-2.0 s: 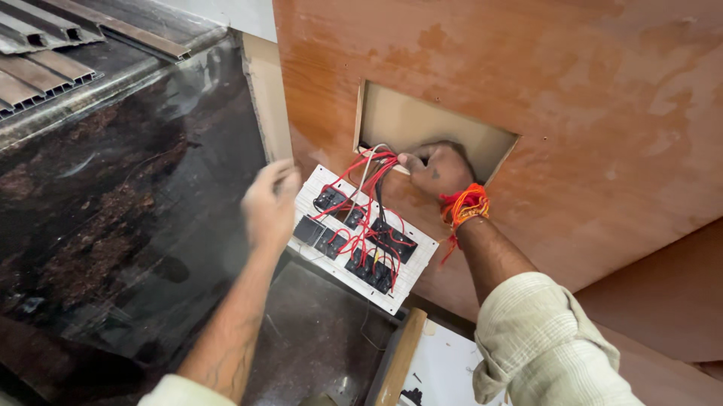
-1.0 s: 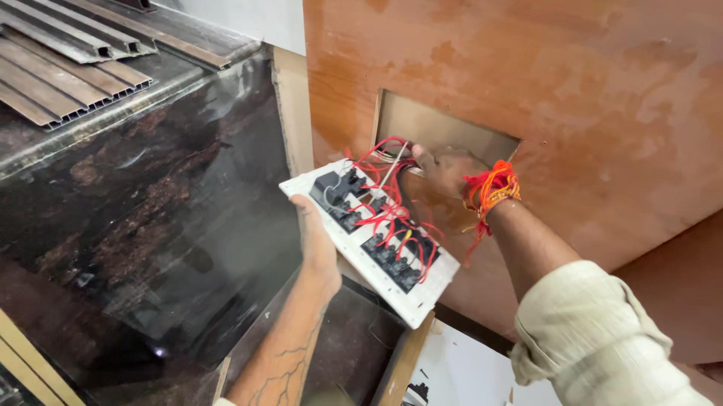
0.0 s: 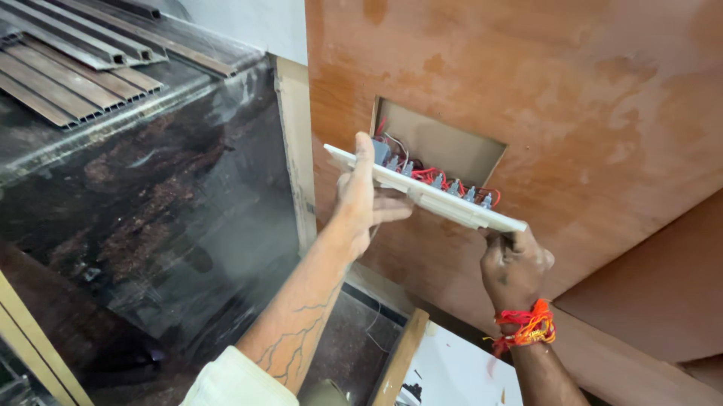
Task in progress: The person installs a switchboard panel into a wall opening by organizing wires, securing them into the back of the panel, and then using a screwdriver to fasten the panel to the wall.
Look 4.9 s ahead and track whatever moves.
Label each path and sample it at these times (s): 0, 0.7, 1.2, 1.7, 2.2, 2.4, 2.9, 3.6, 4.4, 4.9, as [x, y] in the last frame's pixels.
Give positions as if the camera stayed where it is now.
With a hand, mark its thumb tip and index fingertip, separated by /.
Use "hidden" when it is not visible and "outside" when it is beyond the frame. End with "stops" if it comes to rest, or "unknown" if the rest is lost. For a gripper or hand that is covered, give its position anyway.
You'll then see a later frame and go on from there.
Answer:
white switchboard panel: [424, 192] [425, 181] [454, 143] [454, 162] [434, 202] [437, 205] [419, 226] [400, 209] [440, 186] [432, 166]
bundle of red wires: [425, 176] [425, 176] [421, 168] [417, 159] [412, 151] [416, 151] [427, 174] [433, 146] [452, 133] [440, 104]
left hand: [360, 139]/[391, 170] [317, 143]/[356, 142] [356, 143]/[355, 135] [395, 191]/[400, 188] [382, 132]/[396, 143] [415, 119]/[417, 139] [421, 193]/[405, 176] [421, 139]/[411, 139] [443, 134]/[415, 141] [397, 142]/[402, 107]
right hand: [495, 228]/[493, 222] [502, 218]/[501, 202] [514, 188]/[513, 186] [522, 189]/[520, 187] [510, 213]/[507, 204] [510, 219]/[508, 215] [478, 230]/[474, 222] [457, 230]/[463, 215] [485, 208]/[493, 208] [484, 197]/[495, 200]

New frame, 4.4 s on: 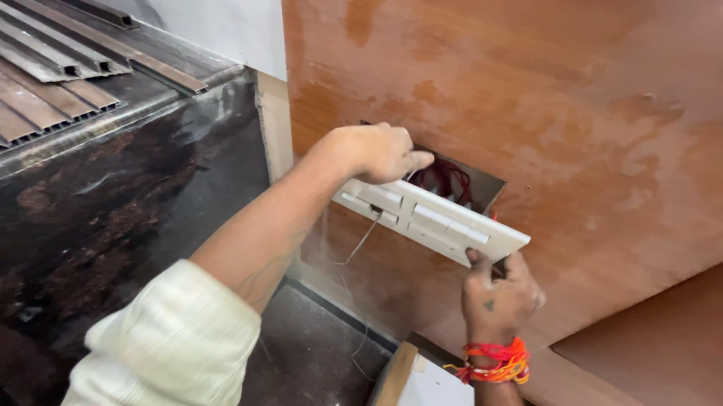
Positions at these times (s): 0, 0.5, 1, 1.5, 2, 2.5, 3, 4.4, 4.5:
white switchboard panel: [427, 220] [419, 201] [422, 200] [420, 201] [422, 194] [414, 192] [412, 186] [422, 191] [422, 191]
bundle of red wires: [441, 178] [428, 164] [428, 164] [428, 164] hidden hidden hidden hidden hidden
left hand: [429, 165]/[400, 169] [379, 178]/[384, 138] [395, 188]/[391, 138] [396, 206]/[394, 149] [415, 204]/[410, 155] [397, 195]/[442, 170] [383, 189]/[445, 169] [406, 220]/[440, 169] [408, 230]/[441, 174]
right hand: [477, 248]/[485, 247] [475, 233]/[487, 236] [474, 234]/[486, 233] [469, 236]/[482, 235] [473, 231]/[485, 234] [470, 229]/[491, 232] [504, 223]/[553, 198] [421, 235]/[466, 180] [419, 233]/[465, 179]

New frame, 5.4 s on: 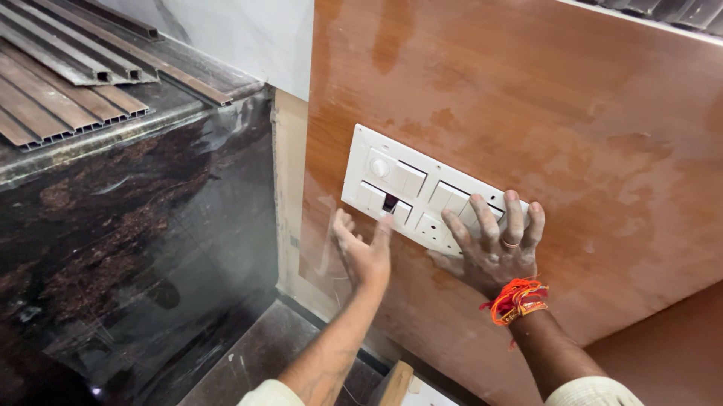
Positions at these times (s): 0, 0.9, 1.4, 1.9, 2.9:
left hand: [398, 224]/[349, 205] [361, 204]/[348, 193] [363, 196]/[349, 193] [374, 145]/[355, 141] [448, 101]/[547, 71]

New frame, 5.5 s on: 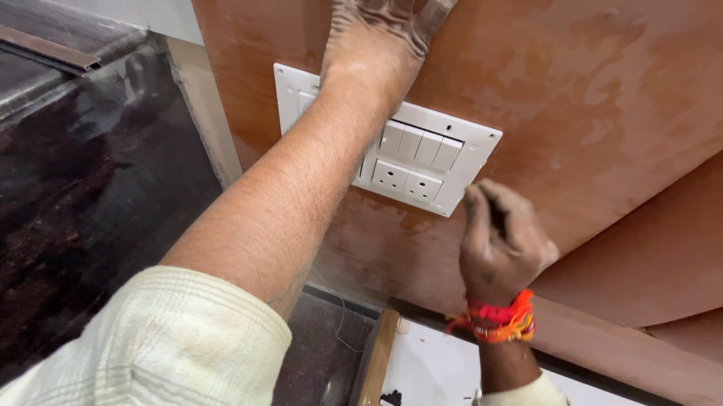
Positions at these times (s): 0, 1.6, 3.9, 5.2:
white switchboard panel: [378, 144] [379, 144] hidden [391, 122]
right hand: [475, 189]/[481, 184] [484, 142]/[494, 142] outside outside

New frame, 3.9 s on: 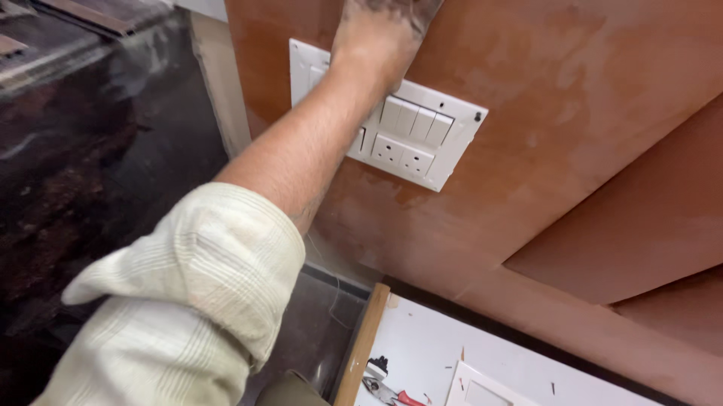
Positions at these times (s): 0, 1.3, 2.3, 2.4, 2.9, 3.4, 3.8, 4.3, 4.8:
green and yellow screwdriver: hidden [497, 289] [460, 273] [460, 263] [452, 265] [501, 260] [491, 235] [473, 248] [461, 259]
right hand: [421, 390]/[430, 383] [465, 366]/outside [473, 367]/[469, 303] [489, 344]/[443, 296] [475, 301]/[444, 310] [520, 285]/[492, 279] [494, 298]/[468, 295] [463, 325]/[446, 316] [463, 312]/[467, 313]

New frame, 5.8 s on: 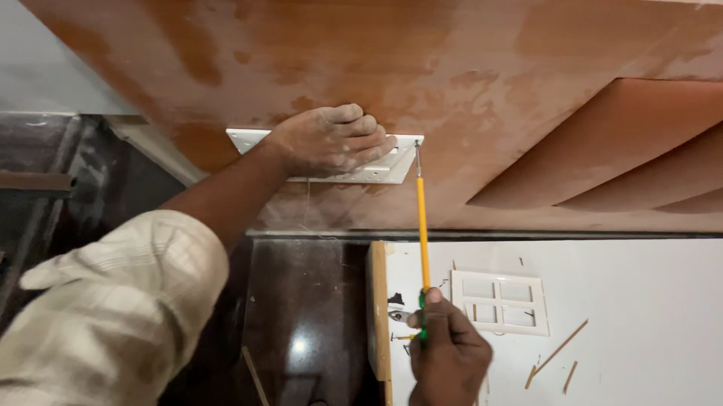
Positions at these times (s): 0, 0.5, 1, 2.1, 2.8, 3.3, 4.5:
white switchboard panel: [328, 157] [327, 160] [334, 159] [315, 159] stops
left hand: [364, 155]/[387, 137] [330, 147]/[374, 138] [318, 132]/[358, 114] [361, 166]/[390, 138] [360, 164]/[390, 134] [360, 165]/[391, 136] [350, 168]/[384, 140]
right hand: [433, 292]/[417, 297] [437, 291]/[425, 300] [428, 294]/[432, 295] [425, 299]/[437, 294] [434, 297]/[405, 296] [425, 299]/[438, 293] [416, 300]/[429, 293]

